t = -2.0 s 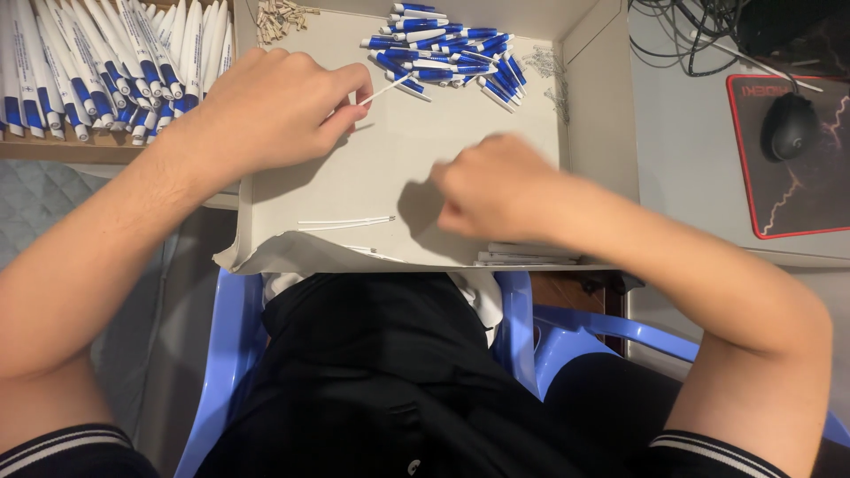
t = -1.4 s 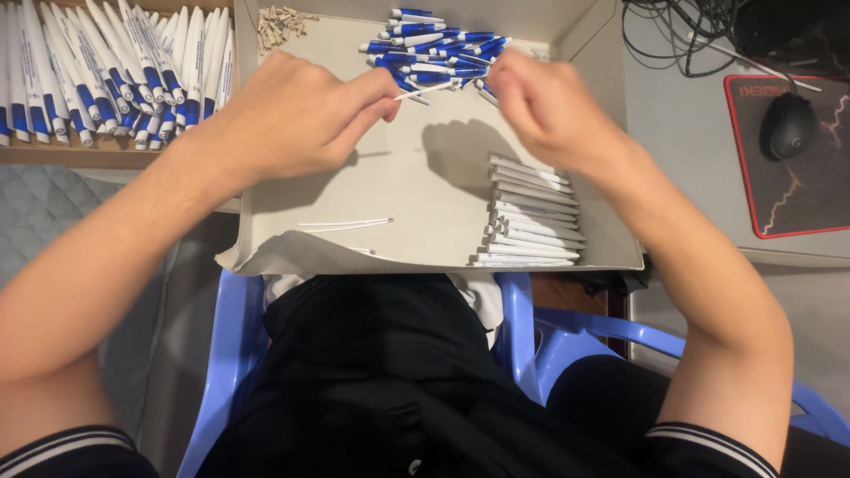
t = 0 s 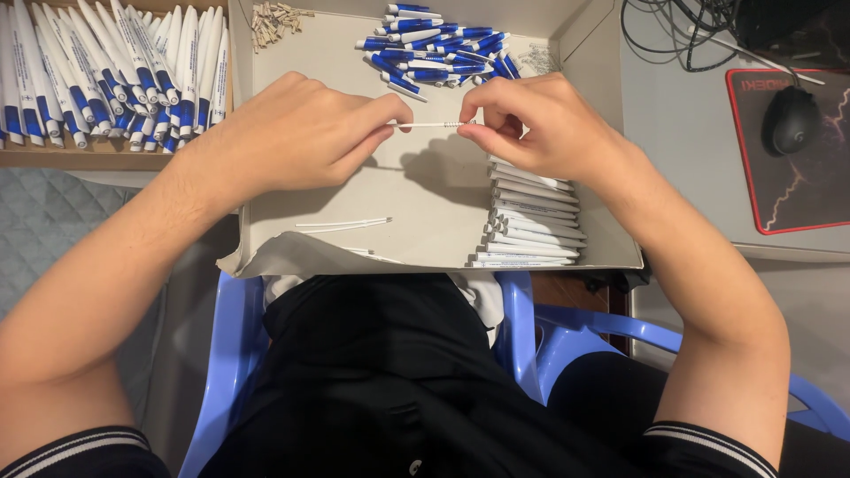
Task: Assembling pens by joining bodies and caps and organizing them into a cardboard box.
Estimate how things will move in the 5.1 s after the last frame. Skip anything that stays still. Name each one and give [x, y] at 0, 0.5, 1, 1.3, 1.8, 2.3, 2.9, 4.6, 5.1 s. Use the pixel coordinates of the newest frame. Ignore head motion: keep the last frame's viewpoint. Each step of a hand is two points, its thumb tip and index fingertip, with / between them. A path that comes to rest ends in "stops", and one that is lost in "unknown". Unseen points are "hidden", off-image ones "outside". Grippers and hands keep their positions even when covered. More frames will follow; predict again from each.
small metal spring: [453, 125] [448, 131] [445, 134] [439, 126] [439, 129] [443, 131] [439, 136] hidden hidden
white pen barrel: [523, 169] [523, 169] [523, 169] [523, 169] hidden hidden [485, 139] [460, 156] [458, 158]
left hand: [383, 129]/[390, 124] [384, 140]/[390, 126] [385, 140]/[382, 131] [385, 133]/[380, 128] [383, 139]/[375, 132] [381, 140]/[373, 133] [381, 140]/[369, 136] unknown
right hand: [464, 128]/[468, 121] [461, 133]/[468, 131] [460, 130]/[467, 136] [488, 109]/[481, 134] [501, 156]/[508, 162] [489, 139]/[494, 133] [462, 146]/[465, 138] [456, 159]/[456, 143] [455, 160]/[456, 146]

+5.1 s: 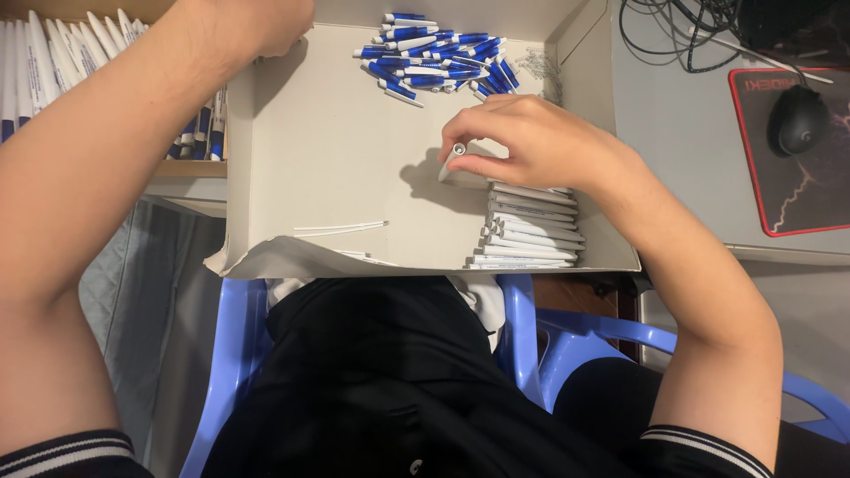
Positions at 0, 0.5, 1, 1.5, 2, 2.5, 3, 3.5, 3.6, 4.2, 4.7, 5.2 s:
white pen barrel: [452, 162] [454, 162] [450, 162] [449, 164] [445, 172] [447, 166] [449, 160] [449, 161] [448, 163] [461, 143] stops
small beige click plunger: hidden hidden hidden hidden hidden hidden [455, 146] [455, 148] [454, 149] [439, 120] [436, 127] [434, 128]
blue pen cap with white clip: [400, 93] [400, 93] hidden hidden hidden hidden hidden [402, 104] [399, 114] [403, 99] [411, 114] [410, 120]
right hand: [449, 164]/[450, 150] [452, 166]/[445, 161] [451, 168]/[444, 163] [451, 168]/[440, 162] [451, 176]/[450, 164] [459, 162]/[475, 162] [449, 169]/[444, 167] [448, 170]/[445, 168] [447, 174]/[445, 166] [455, 146]/[481, 146] [455, 152]/[475, 149] [457, 146]/[472, 146]

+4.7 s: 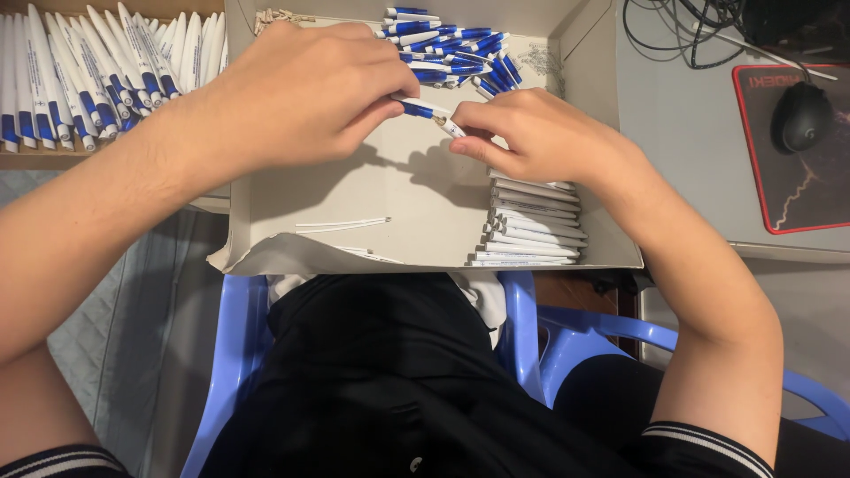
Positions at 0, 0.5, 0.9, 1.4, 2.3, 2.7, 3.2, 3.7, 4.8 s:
white pen barrel: [465, 137] [466, 132] [468, 128] [469, 141] [470, 178] [456, 173] [463, 176] [457, 177] [454, 179]
blue pen cap with white clip: [414, 108] [413, 114] [411, 117] [421, 138] [398, 170] [374, 174] [391, 173] hidden hidden
left hand: [395, 104]/[402, 97] [394, 113]/[399, 106] [390, 116]/[397, 110] [421, 151]/[419, 133] [400, 178]/[397, 174] [399, 185]/[401, 166] [399, 174]/[395, 171] [415, 184]/[397, 170] [409, 179]/[397, 171]
right hand: [459, 146]/[479, 143] [461, 140]/[475, 140] [464, 136]/[474, 140] [468, 147]/[470, 151] [539, 181]/[529, 186] [525, 169]/[513, 170] [517, 173]/[509, 178] [518, 173]/[511, 183] [510, 175]/[503, 186]

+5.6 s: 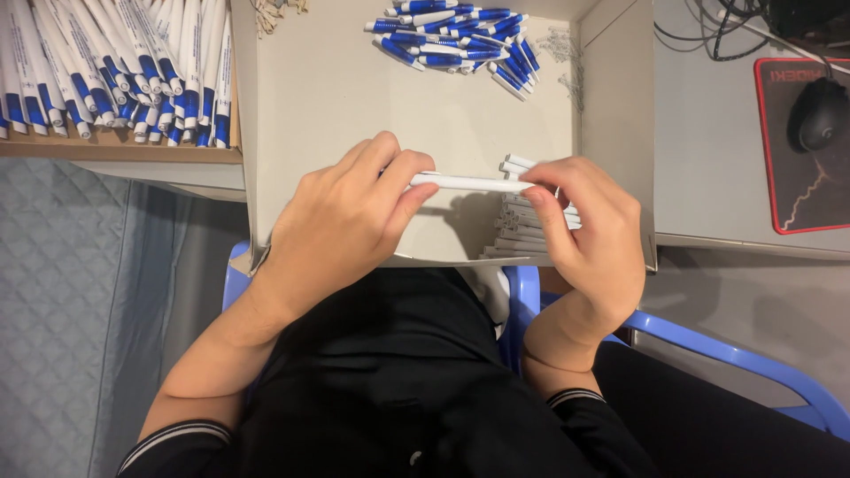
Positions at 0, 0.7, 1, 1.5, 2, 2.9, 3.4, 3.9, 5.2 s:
white pen barrel: [475, 183] [475, 180] [477, 184] [480, 182] [477, 185] [469, 191] [454, 176] [40, 5] hidden
blue pen cap with white clip: hidden hidden hidden hidden hidden hidden [344, 183] [36, 69] hidden
left hand: [429, 180]/[415, 173] [442, 193]/[416, 170] [433, 183]/[416, 172] [423, 176]/[414, 176] [436, 189]/[418, 174] [440, 195]/[417, 179] [371, 193]/[388, 167] [43, 54]/[21, 32] [354, 186]/[344, 179]
right hand: [537, 182]/[526, 185] [532, 183]/[526, 182] [540, 179]/[528, 196] [527, 184]/[523, 184] [534, 183]/[526, 199] [523, 201]/[520, 207] [518, 193]/[514, 191] [512, 196]/[508, 194] [510, 198]/[509, 195]

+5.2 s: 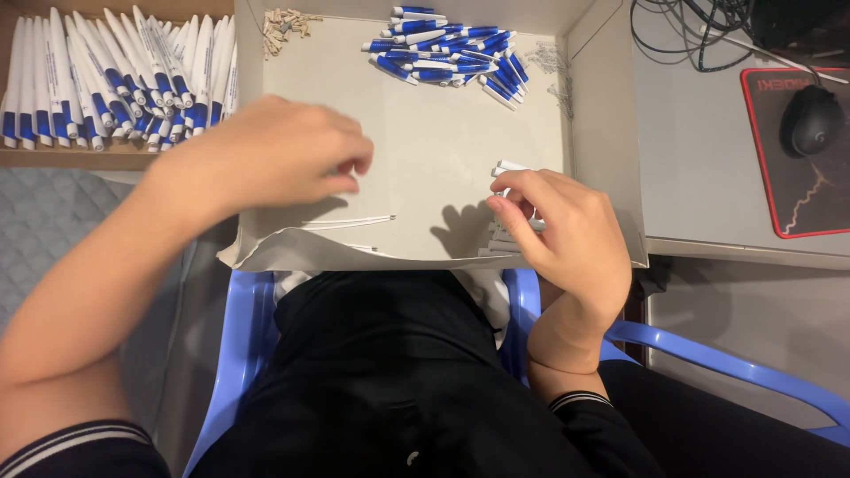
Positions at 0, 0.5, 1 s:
left hand: [350, 189]/[340, 183] [330, 233]/[336, 220] [327, 208]/[326, 222]

